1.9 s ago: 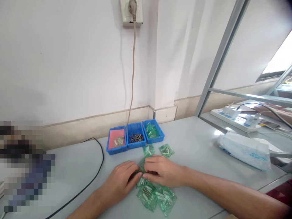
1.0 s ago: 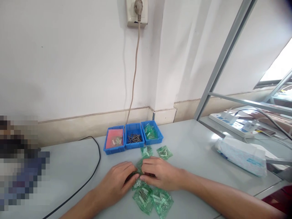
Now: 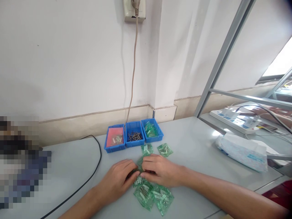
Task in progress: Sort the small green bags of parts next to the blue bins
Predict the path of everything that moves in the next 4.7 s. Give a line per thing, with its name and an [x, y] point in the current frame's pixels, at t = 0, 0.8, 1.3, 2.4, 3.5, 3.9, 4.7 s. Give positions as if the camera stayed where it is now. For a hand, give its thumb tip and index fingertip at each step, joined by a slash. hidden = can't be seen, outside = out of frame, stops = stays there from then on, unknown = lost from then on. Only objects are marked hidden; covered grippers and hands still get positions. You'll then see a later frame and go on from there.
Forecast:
small green bag of parts: [138, 178] [138, 179] [139, 178] [138, 179] [139, 178] [141, 166] [141, 166]
left hand: [138, 172]/[134, 178] [138, 172]/[135, 177] [139, 172]/[136, 177] [139, 172]/[135, 176] [139, 172]/[134, 177] [136, 170]/[132, 178] [132, 168]/[136, 166]
right hand: [141, 175]/[149, 177] [141, 176]/[149, 177] [141, 176]/[148, 177] [142, 176]/[150, 176] [141, 172]/[147, 175] [144, 160]/[145, 165] [149, 162]/[140, 163]

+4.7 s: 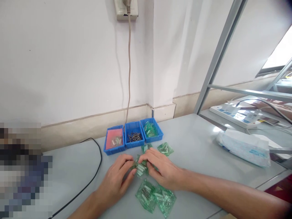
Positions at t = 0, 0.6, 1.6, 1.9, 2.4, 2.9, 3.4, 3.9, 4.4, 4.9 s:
small green bag of parts: [141, 167] [139, 165] [138, 167] [138, 168] [139, 167] [138, 165] [139, 168] [139, 162] [141, 139] [151, 129]
left hand: [133, 170]/[136, 168] [132, 172]/[137, 175] [133, 170]/[136, 164] [132, 170]/[135, 168] [132, 170]/[135, 169] [132, 168]/[135, 169] [132, 168]/[132, 172] [128, 163]/[132, 153] [134, 172]/[133, 151] [147, 200]/[151, 165]
right hand: [149, 163]/[140, 164] [143, 162]/[143, 165] [143, 163]/[146, 168] [143, 162]/[142, 162] [143, 164]/[142, 168] [142, 164]/[140, 164] [144, 164]/[141, 167] [150, 160]/[140, 163] [145, 148]/[141, 142] [153, 138]/[153, 128]

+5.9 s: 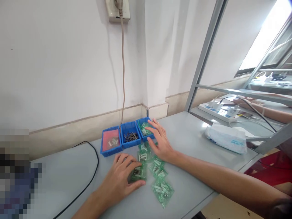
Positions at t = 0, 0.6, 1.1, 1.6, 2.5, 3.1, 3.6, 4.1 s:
small green bag of parts: [138, 173] [139, 171] [139, 173] [139, 171] [138, 169] [136, 167] stops
left hand: [144, 182]/[142, 167] [143, 178]/[141, 166] [140, 180]/[138, 165] [134, 173]/[133, 161] [136, 176]/[131, 165] [129, 165]/[130, 164] [130, 165]/[130, 164] [132, 166]/[131, 164]
right hand: [150, 137]/[146, 129] [151, 137]/[143, 131] [149, 141]/[140, 138] [146, 151]/[138, 153] [139, 157]/[139, 161] [138, 164]/[136, 160] [135, 177]/[136, 162] [135, 172]/[136, 161]

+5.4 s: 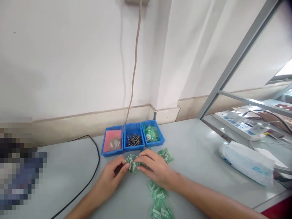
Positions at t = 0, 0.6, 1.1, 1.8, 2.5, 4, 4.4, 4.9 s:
small green bag of parts: [132, 163] [136, 166] [140, 164] [139, 165] [139, 163] [139, 162] [139, 162] [137, 166]
left hand: [129, 165]/[124, 174] [133, 165]/[127, 175] [135, 165]/[133, 173] [132, 165]/[134, 174] [130, 165]/[130, 162] [131, 168]/[134, 165] [131, 169]/[134, 154] [131, 170]/[135, 157]
right hand: [139, 168]/[135, 163] [142, 167]/[141, 165] [145, 163]/[145, 164] [143, 162]/[143, 163] [143, 161]/[143, 163] [144, 159]/[143, 156] [143, 163]/[140, 164] [145, 170]/[139, 172]

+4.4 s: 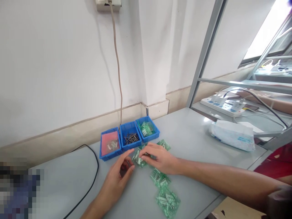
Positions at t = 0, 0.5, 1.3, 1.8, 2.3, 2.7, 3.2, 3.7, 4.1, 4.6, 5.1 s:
small green bag of parts: [139, 157] [138, 161] [140, 166] [138, 164] [140, 164] [142, 162] [143, 162] [139, 159] [140, 157] stops
left hand: [133, 166]/[133, 151] [133, 167]/[136, 154] [133, 170]/[138, 158] [133, 166]/[137, 160] [136, 170]/[138, 171] [137, 172]/[140, 167] [136, 172]/[143, 162] [134, 171]/[138, 159] [135, 173]/[138, 162] stops
right hand: [143, 157]/[140, 159] [146, 163]/[140, 165] [147, 163]/[142, 166] [142, 175]/[140, 164] [142, 161]/[143, 162] [144, 157]/[144, 154] [143, 153]/[143, 156] [141, 165]/[140, 158] [143, 158]/[142, 159] [143, 156]/[144, 158] [144, 156]/[147, 159]

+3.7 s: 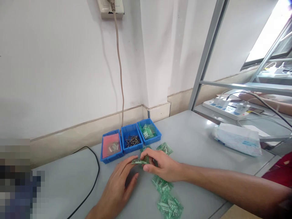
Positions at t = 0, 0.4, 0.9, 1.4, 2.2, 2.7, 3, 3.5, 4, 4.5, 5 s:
right hand: [142, 168]/[141, 161] [144, 161]/[143, 162] [145, 159]/[145, 161] [145, 159]/[148, 163] stops

